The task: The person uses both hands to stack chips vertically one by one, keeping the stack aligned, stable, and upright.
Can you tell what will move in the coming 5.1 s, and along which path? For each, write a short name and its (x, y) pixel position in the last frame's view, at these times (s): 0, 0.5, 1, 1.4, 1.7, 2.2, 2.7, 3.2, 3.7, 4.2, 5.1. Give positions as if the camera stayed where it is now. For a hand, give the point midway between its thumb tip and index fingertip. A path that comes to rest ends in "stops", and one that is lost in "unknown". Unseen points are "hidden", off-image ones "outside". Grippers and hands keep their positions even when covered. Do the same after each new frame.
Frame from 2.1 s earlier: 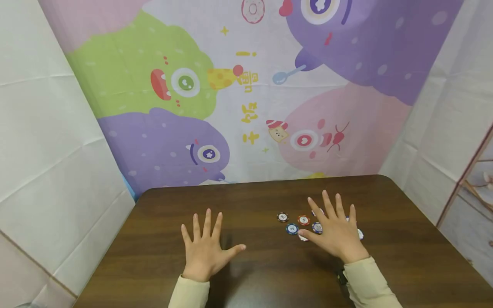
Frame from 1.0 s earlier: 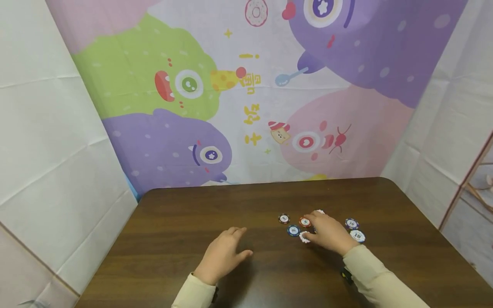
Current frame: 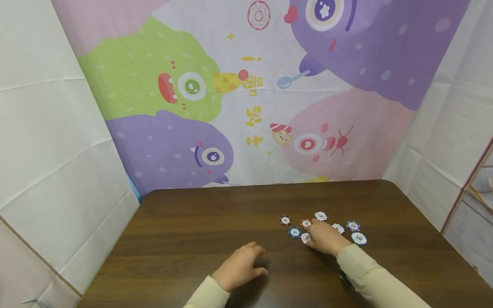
white poker chip: (307, 239) (306, 239) (300, 247) (292, 256) (288, 259) (284, 261) stops
left hand: (263, 258) (266, 257) (271, 258) (275, 257) (276, 257) stops
right hand: (303, 236) (304, 239) (300, 245) (292, 252) (288, 255) (284, 259) (283, 259) (282, 253) (292, 230) stops

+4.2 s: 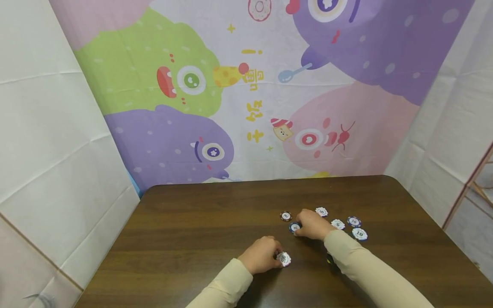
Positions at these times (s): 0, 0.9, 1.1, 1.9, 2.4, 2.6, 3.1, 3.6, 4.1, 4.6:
blue poker chip: (295, 228) (295, 230) (295, 233) (290, 251) (287, 257) stops
right hand: (293, 228) (293, 228) (292, 230) (288, 248) (285, 252) (283, 254) (282, 254) (282, 255) (281, 237) (283, 217)

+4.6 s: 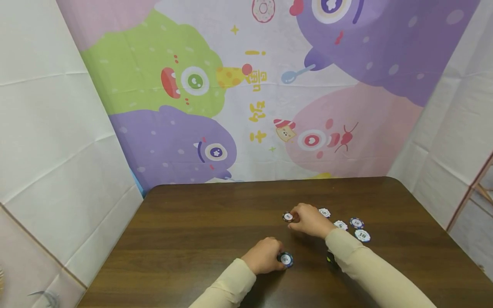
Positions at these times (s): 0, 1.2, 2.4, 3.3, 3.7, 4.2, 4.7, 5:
black poker chip: (288, 216) (289, 219) (292, 243) (286, 257) stops
right hand: (286, 218) (287, 218) (288, 239) (282, 253) (282, 254) (283, 256) (287, 237) (291, 223)

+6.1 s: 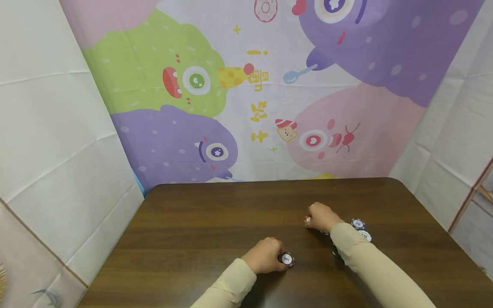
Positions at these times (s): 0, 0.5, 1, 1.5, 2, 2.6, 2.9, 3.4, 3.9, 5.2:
red poker chip: (309, 221) (309, 221) (309, 220) (304, 226) (297, 242) (289, 255) (287, 257) stops
right hand: (305, 219) (306, 219) (305, 219) (299, 224) (292, 238) (285, 251) (283, 253) (284, 255) (283, 255) (309, 226)

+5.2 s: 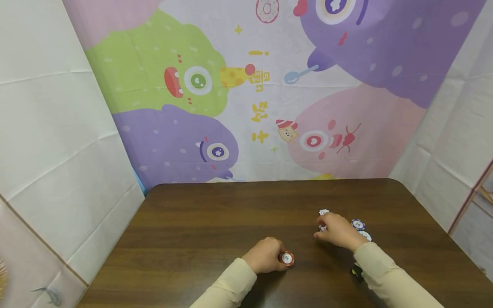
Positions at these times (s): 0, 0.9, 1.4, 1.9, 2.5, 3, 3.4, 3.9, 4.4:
purple poker chip: (324, 228) (324, 228) (324, 229) (318, 228) (303, 234) (290, 250) (287, 256) stops
right hand: (310, 226) (320, 230) (321, 229) (313, 228) (299, 230) (286, 246) (283, 252) stops

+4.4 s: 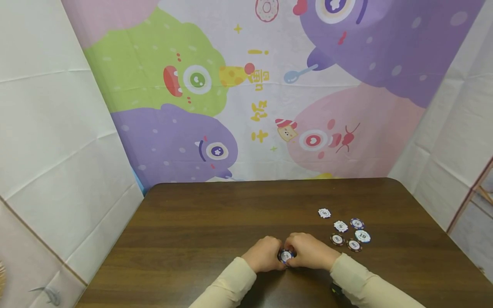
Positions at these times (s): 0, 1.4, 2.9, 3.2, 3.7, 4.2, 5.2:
brown poker chip: (337, 240) hidden (328, 234) (319, 232) (302, 236) (290, 248) (286, 254)
right hand: (283, 252) (323, 230) (321, 232) (313, 231) (296, 233) (285, 244) (282, 253)

